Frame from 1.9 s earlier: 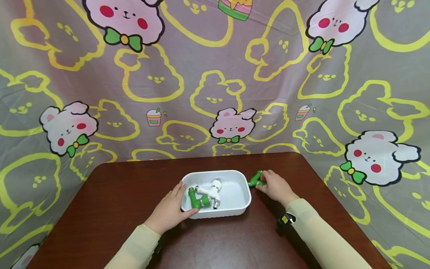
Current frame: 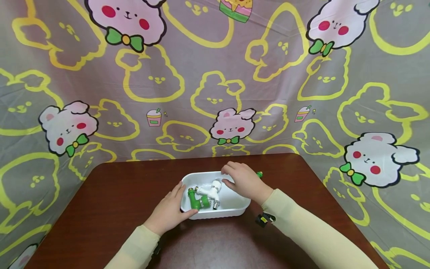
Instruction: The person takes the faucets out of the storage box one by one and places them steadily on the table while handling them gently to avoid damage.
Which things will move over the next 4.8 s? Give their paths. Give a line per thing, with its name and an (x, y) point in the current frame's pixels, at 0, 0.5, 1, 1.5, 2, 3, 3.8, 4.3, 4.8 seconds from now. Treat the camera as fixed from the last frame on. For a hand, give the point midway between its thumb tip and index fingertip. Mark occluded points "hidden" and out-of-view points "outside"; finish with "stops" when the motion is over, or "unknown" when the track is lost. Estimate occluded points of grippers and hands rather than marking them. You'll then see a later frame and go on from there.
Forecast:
right hand: (222, 179) (213, 186) (210, 189) (207, 196) (205, 199) (204, 204) (204, 202) (201, 201) (201, 197)

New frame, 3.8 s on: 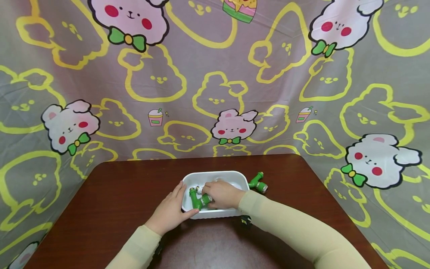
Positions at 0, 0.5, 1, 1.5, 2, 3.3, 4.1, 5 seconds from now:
green faucet: (198, 200) (197, 199) (197, 197) (202, 193) (208, 187) (239, 174) (258, 178) (270, 188)
right hand: (205, 202) (202, 200) (202, 197) (207, 192) (213, 187) (246, 178) (265, 180) (276, 191)

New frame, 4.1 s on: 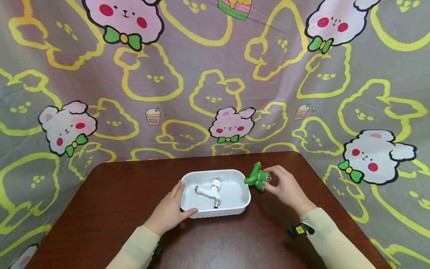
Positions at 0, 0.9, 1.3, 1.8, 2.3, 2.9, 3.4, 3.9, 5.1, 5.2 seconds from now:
green faucet: (257, 176) (269, 185) (269, 186) (270, 188) (271, 189) (270, 191) (269, 192) (269, 191) (265, 187) (265, 187)
right hand: (263, 178) (275, 188) (277, 190) (278, 192) (277, 195) (278, 198) (277, 200) (277, 200) (262, 176) (262, 175)

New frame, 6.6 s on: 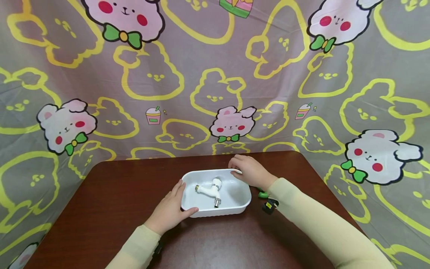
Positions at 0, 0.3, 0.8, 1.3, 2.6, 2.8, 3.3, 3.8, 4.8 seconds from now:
right hand: (230, 172) (225, 175) (220, 183) (220, 187) (218, 190) (220, 191) (220, 192) (217, 192) (215, 189)

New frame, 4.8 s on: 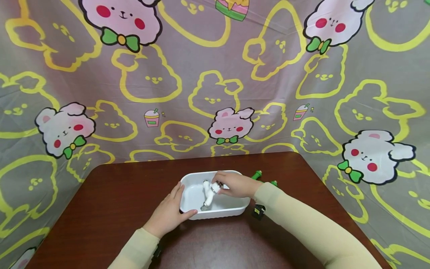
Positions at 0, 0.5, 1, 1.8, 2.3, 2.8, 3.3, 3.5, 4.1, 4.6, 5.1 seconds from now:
white faucet: (210, 191) (215, 188) (224, 181) (245, 174) (257, 177) (266, 183) (273, 194) (275, 195) (284, 197) (288, 199) (290, 203)
right hand: (214, 190) (219, 187) (229, 181) (251, 177) (263, 179) (273, 186) (280, 196) (282, 198) (291, 200) (296, 203) (296, 206)

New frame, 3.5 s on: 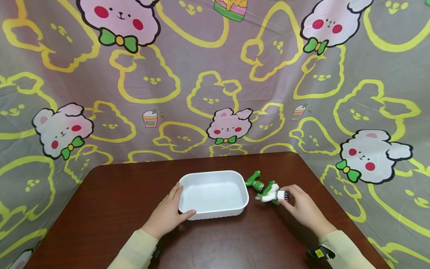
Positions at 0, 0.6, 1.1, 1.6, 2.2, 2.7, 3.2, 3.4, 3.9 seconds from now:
white faucet: (273, 194) (282, 196) (287, 198) (288, 202) (288, 204) (288, 206) stops
right hand: (280, 197) (289, 199) (294, 202) (294, 205) (294, 207) (295, 212) (296, 214) stops

